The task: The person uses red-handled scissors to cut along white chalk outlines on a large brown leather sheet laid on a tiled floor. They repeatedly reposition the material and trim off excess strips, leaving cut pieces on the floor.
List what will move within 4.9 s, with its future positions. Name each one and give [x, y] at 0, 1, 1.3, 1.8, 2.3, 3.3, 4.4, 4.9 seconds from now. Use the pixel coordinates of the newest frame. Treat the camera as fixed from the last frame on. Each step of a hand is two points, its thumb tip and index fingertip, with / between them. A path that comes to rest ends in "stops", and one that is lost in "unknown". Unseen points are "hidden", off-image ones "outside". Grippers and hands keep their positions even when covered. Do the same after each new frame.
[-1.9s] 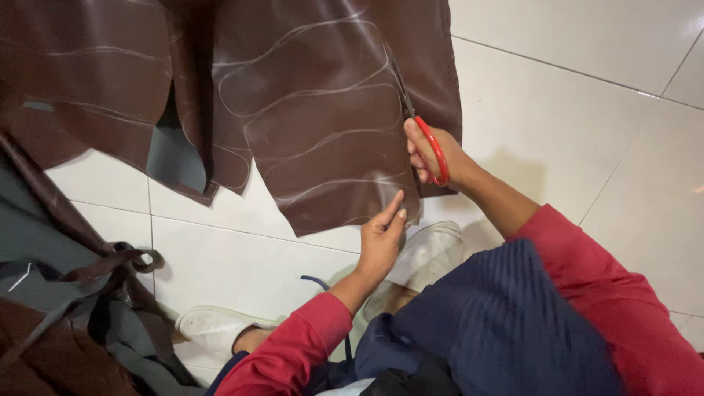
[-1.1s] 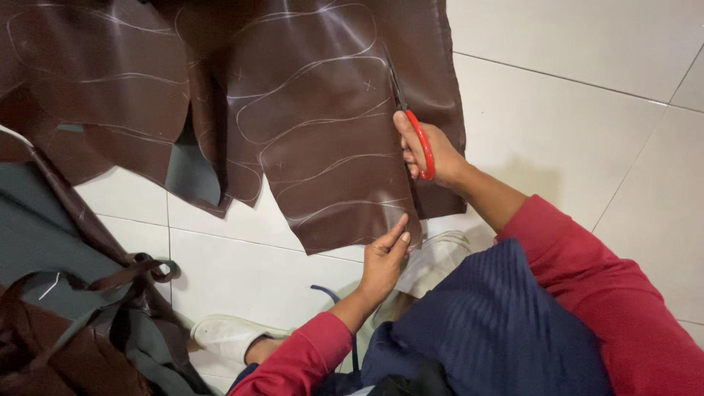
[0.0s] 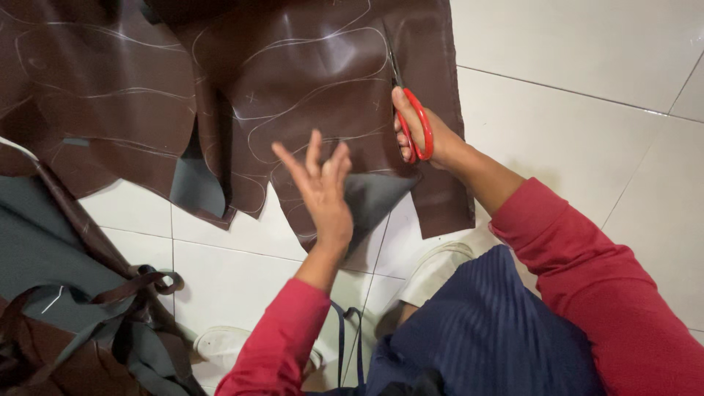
red-handled scissors: [405, 97] [456, 125] [463, 143] [468, 163] [550, 227] [457, 209] [452, 204] [450, 191]
chalk-marked brown leather sheet: [336, 105] [341, 123] [338, 126] [342, 136] [353, 139] [362, 157] stops
left hand: [342, 168]/[303, 143] [349, 194]/[325, 149] [351, 202]/[339, 170] [360, 225]/[357, 197] [403, 290]/[399, 253] [444, 259]/[440, 222] [446, 266]/[444, 228] [446, 269]/[444, 232]
right hand: [399, 87]/[398, 127] [438, 138]/[463, 128] [464, 149]/[476, 143] [468, 175]/[479, 165] [535, 240]/[563, 242] [455, 214]/[456, 235] [444, 208]/[447, 229] [442, 193]/[449, 216]

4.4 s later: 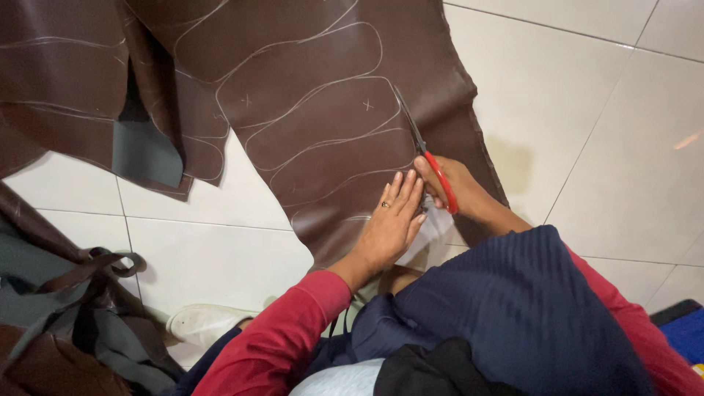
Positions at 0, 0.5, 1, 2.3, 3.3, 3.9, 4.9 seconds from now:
red-handled scissors: [427, 154] [423, 140] [417, 117] [411, 82] [408, 39] [402, 8] outside
chalk-marked brown leather sheet: [330, 110] [329, 112] [329, 106] [320, 93] [315, 83] [310, 72] [309, 67]
left hand: [424, 219]/[419, 180] [424, 222]/[420, 184] [420, 226]/[419, 186] [415, 233]/[417, 195] [427, 238]/[429, 200] [426, 241]/[427, 203] [414, 238]/[419, 204]
right hand: [418, 158]/[422, 181] [415, 143]/[424, 168] [410, 122]/[418, 147] [402, 86]/[411, 116] [397, 43]/[410, 83] [391, 11]/[407, 56] outside/[400, 27]

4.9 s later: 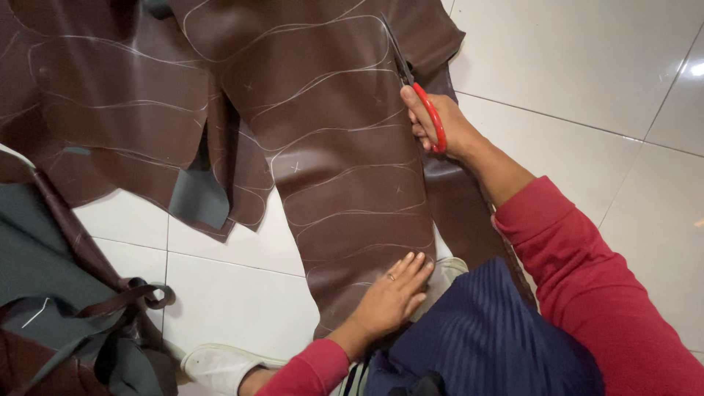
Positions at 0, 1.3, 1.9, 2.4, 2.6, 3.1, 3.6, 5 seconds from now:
red-handled scissors: [414, 86] [486, 232] [491, 244] [459, 242] [453, 221] [452, 217] [452, 226] [448, 208]
chalk-marked brown leather sheet: [341, 143] [358, 142] [357, 140] [351, 152] [352, 152] [358, 159] [359, 162] [358, 165]
left hand: [421, 296]/[426, 264] [359, 270]/[365, 233] [264, 153]/[240, 120] [425, 211]/[420, 195] [433, 226]/[432, 211] [437, 235]/[439, 218] [434, 237]/[436, 221] [432, 239]/[433, 208]
right hand: [404, 88]/[418, 123] [498, 239]/[499, 224] [474, 248]/[482, 252] [457, 245]/[450, 266] [452, 225]/[446, 244] [449, 222]/[451, 240] [449, 231]/[448, 248] [444, 212]/[448, 234]

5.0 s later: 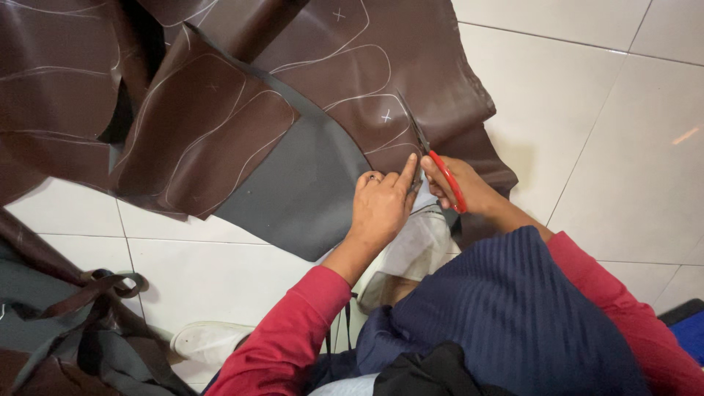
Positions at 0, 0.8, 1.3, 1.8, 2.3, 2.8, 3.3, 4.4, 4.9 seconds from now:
red-handled scissors: [430, 153] [425, 138] [424, 121] [425, 107] [422, 96] [417, 88] [415, 69] [416, 48] [416, 39]
chalk-marked brown leather sheet: [324, 116] [326, 116] [328, 113] [328, 115] [328, 118] [328, 116] [329, 109] [336, 101] [335, 103]
left hand: [415, 190]/[413, 156] [420, 194]/[414, 158] [421, 195]/[416, 159] [420, 201]/[419, 165] [421, 203]/[419, 168] [421, 206]/[420, 172] [421, 212]/[422, 176] [426, 226]/[430, 189] [426, 228]/[428, 190]
right hand: [425, 158]/[433, 182] [421, 140]/[424, 169] [420, 122]/[424, 153] [422, 111]/[427, 141] [419, 100]/[424, 131] [413, 89]/[418, 123] [407, 69]/[414, 107] [409, 45]/[410, 87] [413, 36]/[410, 81]

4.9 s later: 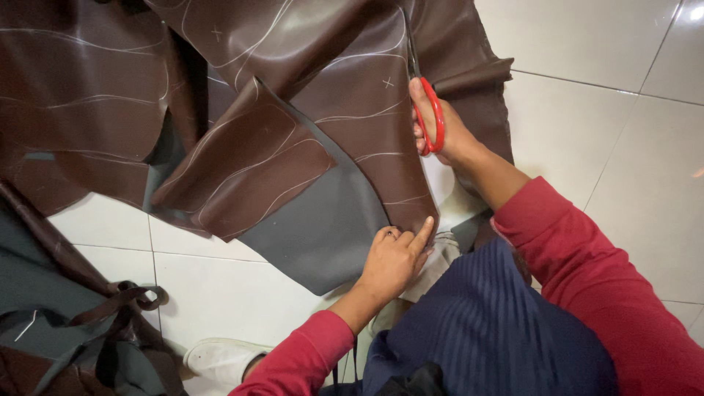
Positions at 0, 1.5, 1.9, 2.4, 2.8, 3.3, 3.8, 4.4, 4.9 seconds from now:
red-handled scissors: [419, 84] [477, 173] [509, 250] [467, 210] [441, 196] [429, 181] [428, 183] [427, 181] [425, 176]
chalk-marked brown leather sheet: [347, 137] [309, 104] [325, 149] [325, 156] stops
left hand: [430, 254]/[432, 218] [323, 172]/[294, 131] [339, 274]/[324, 233] [412, 201]/[395, 156] [410, 213]/[401, 171] [410, 218]/[406, 176] stops
right hand: [416, 81]/[415, 119] [480, 177]/[489, 148] [506, 260]/[516, 238] [456, 216]/[458, 223] [438, 198]/[438, 222] [425, 186]/[433, 210] [422, 188]/[431, 211] [421, 188]/[426, 210] [419, 180]/[428, 205]

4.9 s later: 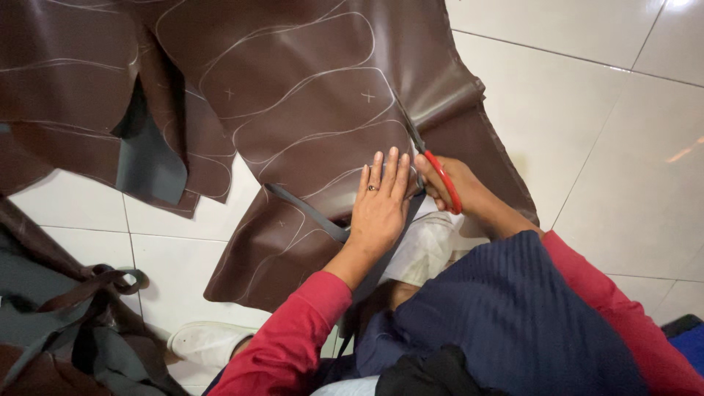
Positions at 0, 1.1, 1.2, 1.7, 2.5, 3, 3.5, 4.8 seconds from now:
red-handled scissors: [425, 152] [410, 121] [407, 115] [407, 103] [400, 73] [397, 50] [386, 28] outside
chalk-marked brown leather sheet: [321, 134] [317, 135] [317, 134] [317, 133] [314, 123] [314, 120] [310, 116] [304, 101]
left hand: [410, 197]/[404, 156] [403, 209]/[401, 166] [403, 211]/[401, 167] [404, 213]/[403, 169] [403, 213]/[402, 171] [405, 216]/[405, 175] [407, 220]/[406, 180] [410, 224]/[407, 186]
right hand: [419, 155]/[426, 183] [404, 123]/[410, 152] [404, 119]/[408, 147] [402, 104]/[406, 138] [395, 75]/[403, 113] [390, 50]/[401, 92] [381, 31]/[392, 73] outside/[381, 27]

